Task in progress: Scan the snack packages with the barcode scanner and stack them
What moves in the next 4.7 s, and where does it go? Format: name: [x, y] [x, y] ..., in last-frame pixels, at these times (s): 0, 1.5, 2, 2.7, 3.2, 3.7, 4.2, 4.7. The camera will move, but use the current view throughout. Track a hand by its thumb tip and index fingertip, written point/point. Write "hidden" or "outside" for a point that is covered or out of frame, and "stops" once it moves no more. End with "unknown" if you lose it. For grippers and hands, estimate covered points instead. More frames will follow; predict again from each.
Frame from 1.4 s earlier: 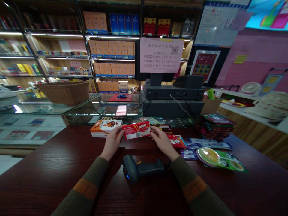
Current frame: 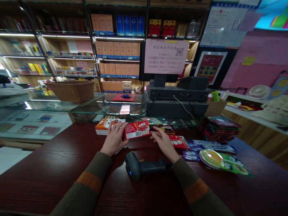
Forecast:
black handheld barcode scanner: [142, 167] [140, 153] [139, 152] [137, 155] [139, 157] stops
red snack box: [137, 130] [127, 130] [126, 130] [126, 129] [129, 129] [134, 132] [134, 131] [135, 127]
left hand: [127, 137]/[128, 124] [116, 140]/[116, 125] [115, 139]/[116, 124] [116, 138]/[115, 124] [118, 138]/[117, 125] [122, 139]/[123, 126] [121, 137]/[123, 124] [122, 136]/[120, 124]
right hand: [153, 134]/[152, 127] [146, 164]/[141, 151] [145, 164]/[141, 152] [143, 168]/[137, 149] [144, 152]/[142, 140] [146, 136]/[145, 127] [145, 137]/[145, 128] [145, 135]/[147, 125]

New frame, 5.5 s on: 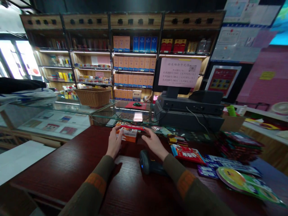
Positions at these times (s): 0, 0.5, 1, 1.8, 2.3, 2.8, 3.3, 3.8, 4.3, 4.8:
red snack box: [132, 128] [127, 129] stops
left hand: [122, 130]/[121, 127] [116, 130]/[116, 128] [115, 131]/[115, 130] [116, 132]/[115, 130] [115, 132]/[113, 129] [123, 132]/[123, 128] [145, 133]/[145, 131] [171, 150]/[172, 141] [181, 160]/[180, 143] [180, 160]/[179, 143]
right hand: [143, 136]/[143, 129] [136, 136]/[136, 130] [135, 138]/[133, 131] [135, 138]/[134, 131] [139, 138]/[136, 131] [157, 140]/[154, 133] [184, 143]/[181, 137] [194, 148]/[191, 141] [198, 151]/[196, 144] [198, 151]/[196, 144]

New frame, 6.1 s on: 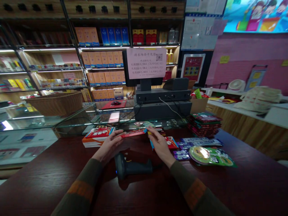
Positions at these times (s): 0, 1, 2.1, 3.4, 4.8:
black handheld barcode scanner: [130, 167] [130, 167] [130, 167] [132, 161] [133, 164]
red snack box: [134, 133] [137, 132] [126, 133] [122, 135] [119, 133]
left hand: [122, 137]/[123, 132] [126, 143]/[120, 126] [119, 143]/[116, 129] [114, 144]/[112, 130] [112, 142]/[108, 129]
right hand: [149, 135]/[146, 128] [148, 135]/[149, 136] [145, 138]/[144, 133] [137, 170]/[131, 158] [138, 174]/[130, 159]

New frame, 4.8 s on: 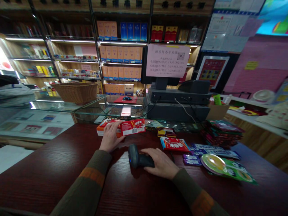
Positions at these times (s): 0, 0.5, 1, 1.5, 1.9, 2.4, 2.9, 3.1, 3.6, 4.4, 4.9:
red snack box: [133, 127] [133, 127] [138, 129] [140, 131] [139, 129] [138, 125] [128, 122] [118, 121] [112, 122] stops
left hand: [123, 134]/[122, 122] [124, 134]/[123, 122] [127, 135]/[126, 123] [128, 137]/[129, 124] [127, 135]/[128, 120] [125, 131]/[125, 119] [114, 126]/[112, 117] [108, 126]/[105, 118] [102, 128]/[99, 123] [101, 130]/[99, 124] [100, 130]/[100, 125]
right hand: [147, 169]/[141, 153] [144, 165]/[141, 150] [155, 137]/[154, 129] [152, 136]/[150, 128] [150, 135]/[149, 127] [149, 132]/[148, 123] [137, 130]/[137, 122] [130, 130]/[129, 123] [123, 132]/[121, 125] stops

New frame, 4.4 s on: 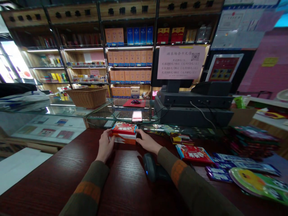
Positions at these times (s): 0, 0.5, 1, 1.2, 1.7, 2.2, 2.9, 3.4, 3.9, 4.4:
left hand: [113, 136]/[111, 130] [113, 136]/[112, 130] [112, 136]/[112, 131] [112, 137]/[112, 131] [113, 135]/[112, 129] [132, 135]/[134, 132] [162, 140]/[164, 138] [179, 155]/[179, 148] [184, 159]/[182, 149] [181, 156]/[182, 147]
right hand: [137, 139]/[134, 131] [137, 140]/[133, 131] [137, 140]/[134, 131] [137, 141]/[134, 131] [144, 141]/[139, 131] [167, 142]/[163, 133] [194, 147]/[189, 137] [199, 151]/[196, 142] [202, 152]/[202, 144] [202, 150]/[201, 144]

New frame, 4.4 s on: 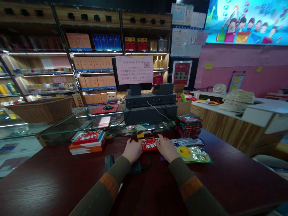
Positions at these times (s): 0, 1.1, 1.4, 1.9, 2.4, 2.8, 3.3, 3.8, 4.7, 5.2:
red snack box: [150, 144] [117, 137] [113, 136] [112, 139] [114, 141] [114, 143] [112, 140] [108, 140] [102, 144] [100, 144]
left hand: [140, 150]/[143, 142] [108, 139]/[110, 136] [104, 142]/[106, 135] [103, 145]/[101, 131] [106, 148]/[106, 133] [107, 149]/[107, 135] [105, 149]/[104, 134] [102, 149]/[101, 135] [95, 153]/[95, 138] [92, 152]/[92, 138]
right hand: [157, 141]/[158, 135] [133, 138]/[131, 134] [129, 136]/[128, 135] [129, 135]/[128, 136] [130, 135]/[129, 136] [130, 136]/[129, 135] [130, 138]/[131, 132] [129, 144]/[130, 135] [118, 181]/[119, 160] [122, 175]/[120, 163]

